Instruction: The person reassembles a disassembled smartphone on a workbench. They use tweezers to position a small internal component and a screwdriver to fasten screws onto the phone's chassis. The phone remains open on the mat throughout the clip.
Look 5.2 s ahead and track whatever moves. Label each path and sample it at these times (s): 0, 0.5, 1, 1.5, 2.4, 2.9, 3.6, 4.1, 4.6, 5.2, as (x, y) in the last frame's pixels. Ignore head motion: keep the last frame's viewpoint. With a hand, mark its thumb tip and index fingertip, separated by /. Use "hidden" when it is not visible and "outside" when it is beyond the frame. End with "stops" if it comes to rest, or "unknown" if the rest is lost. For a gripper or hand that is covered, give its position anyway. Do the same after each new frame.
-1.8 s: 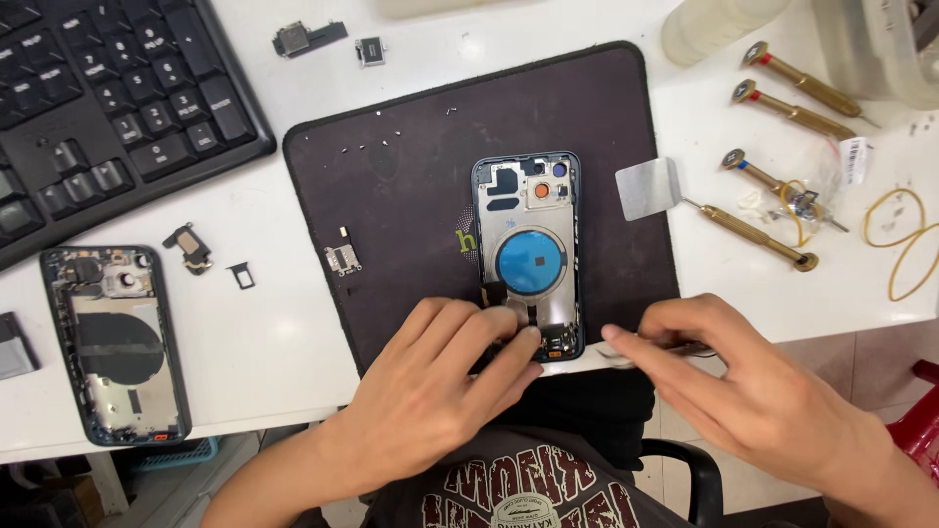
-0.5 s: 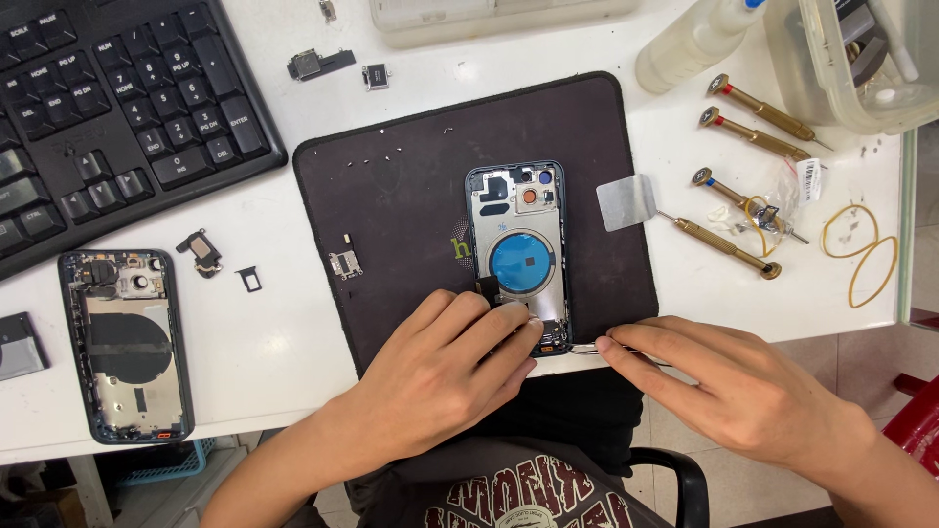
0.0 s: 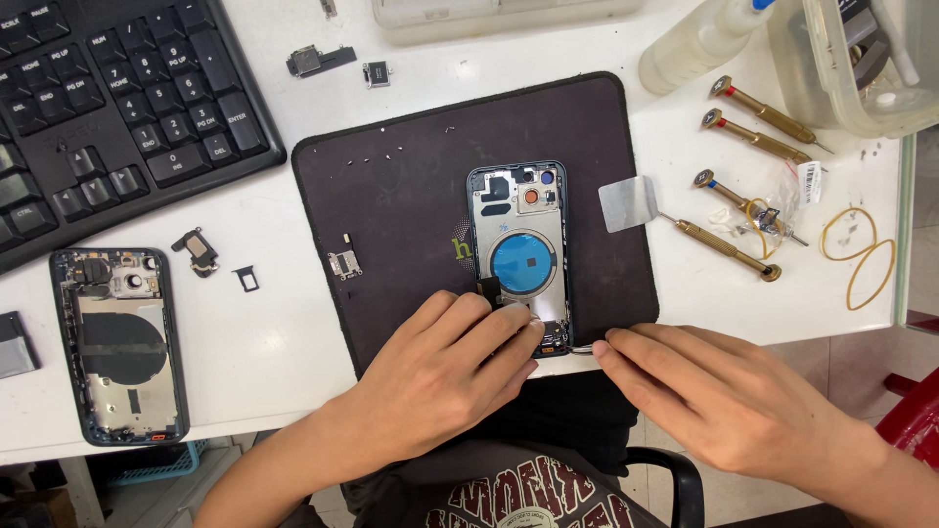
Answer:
right hand: (642, 390)/(615, 343) (629, 389)/(614, 353) (638, 389)/(619, 348) (633, 389)/(613, 348) (636, 388)/(614, 348) (632, 383)/(612, 347) (626, 383)/(612, 348) (618, 381)/(606, 351) (613, 381)/(608, 350) (624, 381)/(614, 350)

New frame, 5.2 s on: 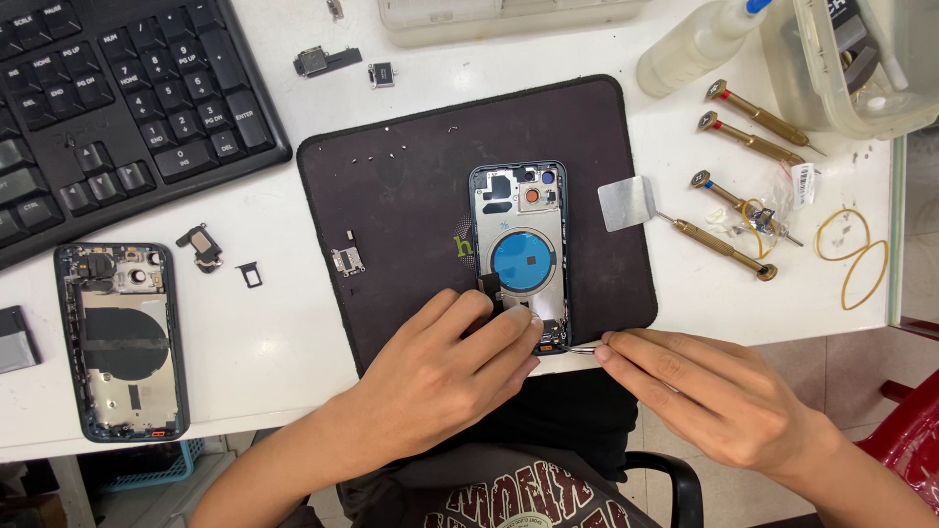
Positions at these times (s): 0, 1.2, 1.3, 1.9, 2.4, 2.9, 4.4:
curved metal tweezers: (635, 352) (651, 347) (696, 329) (719, 288) stops
left hand: (528, 371)/(532, 330) (523, 375)/(532, 330) (522, 375)/(531, 332) (487, 389)/(494, 357) (487, 374)/(495, 348) (489, 376)/(497, 349) (506, 390)/(511, 352)
right hand: (624, 378)/(614, 347) (650, 372)/(639, 345) (692, 341)/(680, 322) (711, 303)/(699, 285) (550, 351)/(529, 328) (542, 344)/(528, 329) (547, 353)/(520, 335)

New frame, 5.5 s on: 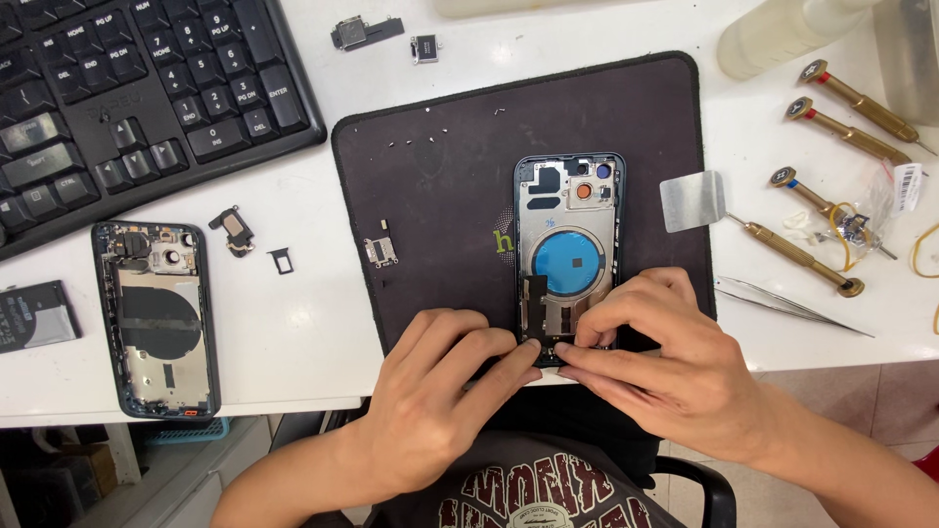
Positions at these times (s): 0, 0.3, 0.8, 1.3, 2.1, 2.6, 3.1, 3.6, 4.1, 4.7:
left hand: (527, 385)/(527, 341) (507, 382)/(517, 336) (500, 385)/(526, 340) (527, 362)/(518, 349) (531, 369)/(529, 340) (526, 382)/(531, 343) (512, 382)/(528, 340) (528, 380)/(534, 348) (540, 384)/(543, 348) (540, 382)/(542, 344)

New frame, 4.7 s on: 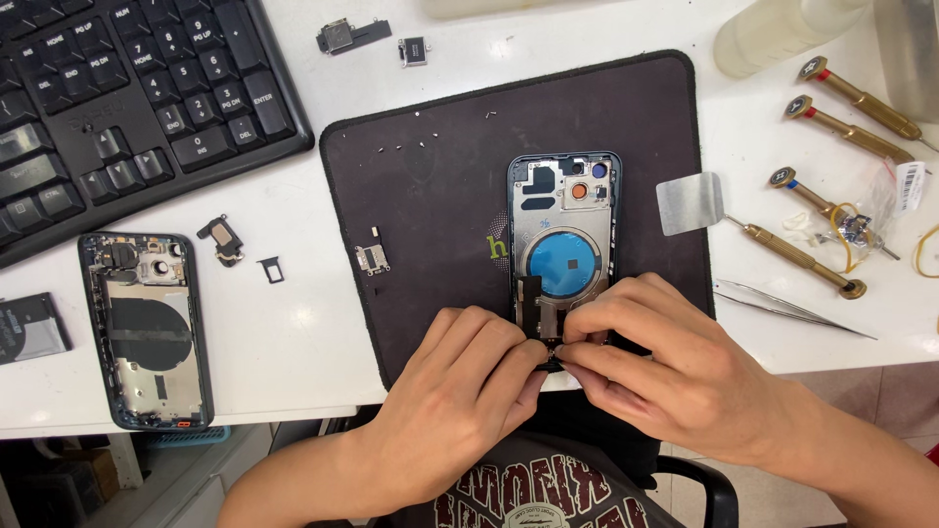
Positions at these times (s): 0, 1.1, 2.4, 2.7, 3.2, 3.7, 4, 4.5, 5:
curved metal tweezers: (789, 308) (789, 308) (790, 300) (797, 309) (639, 367) (656, 368) (653, 385) (665, 403) (647, 370)
left hand: (537, 390)/(539, 352) (538, 392)/(544, 357) (536, 390)/(540, 358) (536, 396)/(539, 361) (540, 397)/(539, 362) (532, 399)/(540, 363) (540, 396)/(542, 358) (538, 410)/(520, 394) (532, 388)/(537, 366)
right hand: (570, 372)/(573, 352) (574, 366)/(574, 348) (764, 325)/(765, 293) (777, 316)/(778, 289) (629, 377)/(609, 343) (644, 386)/(623, 343) (648, 412)/(625, 370) (653, 398)/(636, 363) (623, 386)/(619, 345)

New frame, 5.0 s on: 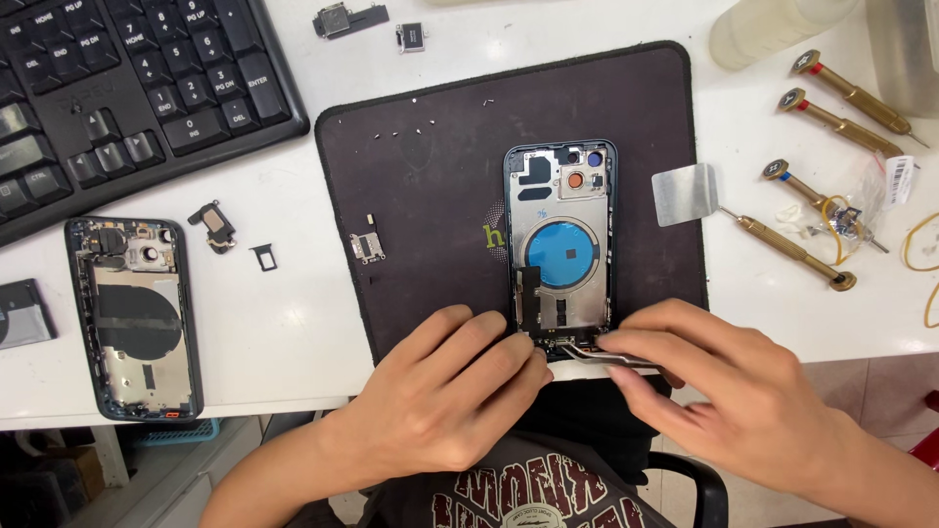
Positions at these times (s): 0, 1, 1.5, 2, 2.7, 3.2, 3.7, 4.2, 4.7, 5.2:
open phone chassis with blue disc: (560, 251) (574, 252) (587, 254) stops
curved metal tweezers: (640, 361) (602, 293) (612, 288) (636, 356) (622, 372) (612, 390) (645, 376) (628, 374) (625, 356) (615, 342)
right hand: (616, 377)/(611, 336) (560, 304)/(561, 281) (570, 296)/(563, 269) (616, 378)/(604, 332) (633, 400)/(601, 349) (614, 402)/(593, 360) (638, 385)/(623, 347) (617, 386)/(609, 345) (622, 385)/(601, 334) (621, 371)/(592, 328)

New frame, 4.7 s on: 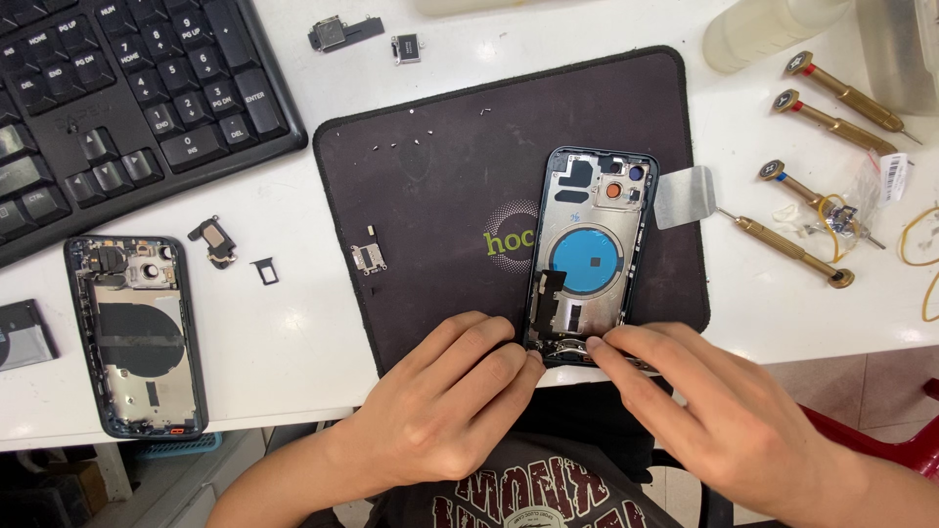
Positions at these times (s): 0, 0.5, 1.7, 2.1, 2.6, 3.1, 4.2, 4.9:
curved metal tweezers: (631, 359) (620, 346) (650, 353) (638, 349) (628, 341) (623, 336) (624, 336) (624, 366)
left hand: (522, 382)/(529, 355) (522, 383)/(529, 357) (523, 388)/(544, 349) (538, 383)/(546, 347) (549, 382)/(544, 346) (546, 382)/(540, 343) (529, 386)/(547, 339) (543, 375)/(546, 343)
right hand: (627, 388)/(606, 337) (626, 373)/(597, 331) (620, 358)/(618, 307) (598, 359)/(595, 330) (586, 353)/(594, 325) (589, 353)/(598, 327) (579, 354)/(595, 321) (591, 364)/(583, 327)

